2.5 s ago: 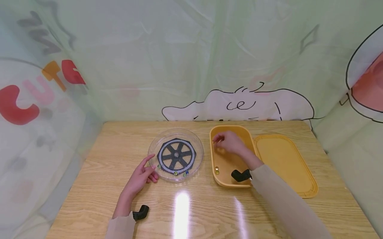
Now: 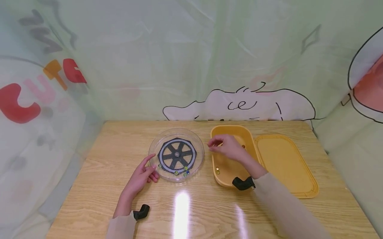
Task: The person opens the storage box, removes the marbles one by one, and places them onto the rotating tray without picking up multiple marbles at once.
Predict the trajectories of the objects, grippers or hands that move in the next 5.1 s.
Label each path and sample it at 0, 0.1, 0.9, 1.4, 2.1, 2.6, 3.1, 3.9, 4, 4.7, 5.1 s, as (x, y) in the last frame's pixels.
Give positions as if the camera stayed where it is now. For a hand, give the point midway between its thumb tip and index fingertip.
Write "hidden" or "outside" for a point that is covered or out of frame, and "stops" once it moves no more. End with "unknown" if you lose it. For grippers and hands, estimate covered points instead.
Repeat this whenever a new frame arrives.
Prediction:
clear yellow-green marble: (218, 169) (218, 169) (218, 169) (218, 169) (219, 169) (219, 164) (218, 153) (196, 151) (194, 152) hidden hidden
right hand: (217, 148) (218, 149) (227, 163) (229, 170) (228, 168) (228, 164) (226, 154) (204, 152) (202, 153) (200, 160) (209, 152)

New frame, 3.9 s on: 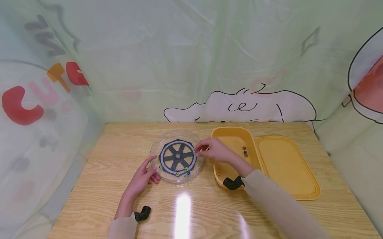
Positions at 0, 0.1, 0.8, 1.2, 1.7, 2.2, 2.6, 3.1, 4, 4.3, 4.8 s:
yellow glass marble: (218, 174) (218, 174) (218, 174) (218, 174) (218, 174) (218, 174) (220, 173) (220, 171) (218, 159) (211, 153) (195, 151)
right hand: (204, 153) (203, 155) (200, 161) (209, 154) (224, 156) (230, 171) (230, 175) (229, 172) (226, 160) (220, 154) (204, 153)

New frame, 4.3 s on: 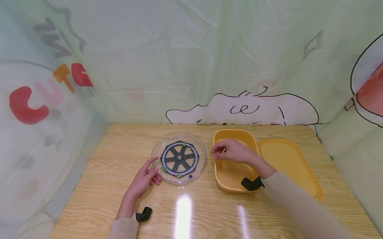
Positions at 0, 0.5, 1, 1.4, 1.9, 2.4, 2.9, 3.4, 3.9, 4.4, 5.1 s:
yellow glass marble: (212, 155) (197, 153) (194, 154) hidden hidden hidden hidden hidden hidden hidden hidden
amber glass marble: hidden hidden hidden hidden hidden hidden hidden (220, 159) (224, 159) (229, 159) (226, 157)
right hand: (221, 156) (205, 154) (202, 153) (213, 147) (233, 144) (238, 147) (240, 148) (236, 150) (233, 164) (238, 165) (234, 157)

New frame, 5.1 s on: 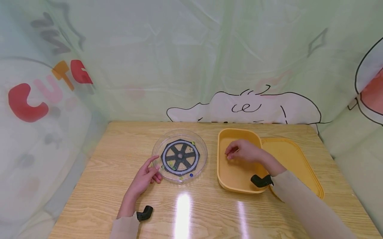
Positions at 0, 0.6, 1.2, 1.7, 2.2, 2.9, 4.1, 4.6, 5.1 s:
amber glass marble: (227, 156) (207, 150) (197, 152) (172, 172) stops
right hand: (235, 156) (215, 150) (206, 154) (207, 153) (211, 151) (238, 136) (229, 146) (229, 147) (230, 143)

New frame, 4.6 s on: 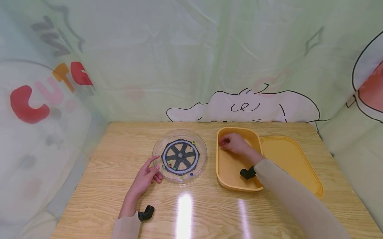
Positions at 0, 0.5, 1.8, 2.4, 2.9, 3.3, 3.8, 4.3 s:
brown glass marble: (221, 144) (222, 141) (196, 148) (191, 154) hidden hidden hidden hidden
right hand: (229, 146) (230, 142) (204, 150) (200, 155) (207, 149) (227, 144) (240, 149) (240, 150)

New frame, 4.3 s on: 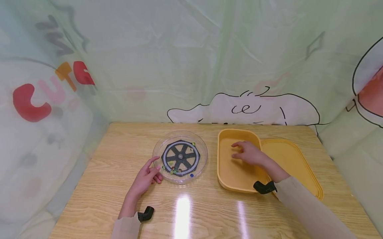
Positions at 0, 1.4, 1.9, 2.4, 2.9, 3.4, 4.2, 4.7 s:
right hand: (240, 151) (243, 174) (241, 180) (244, 175) (249, 184) (242, 185) (236, 175) (232, 172)

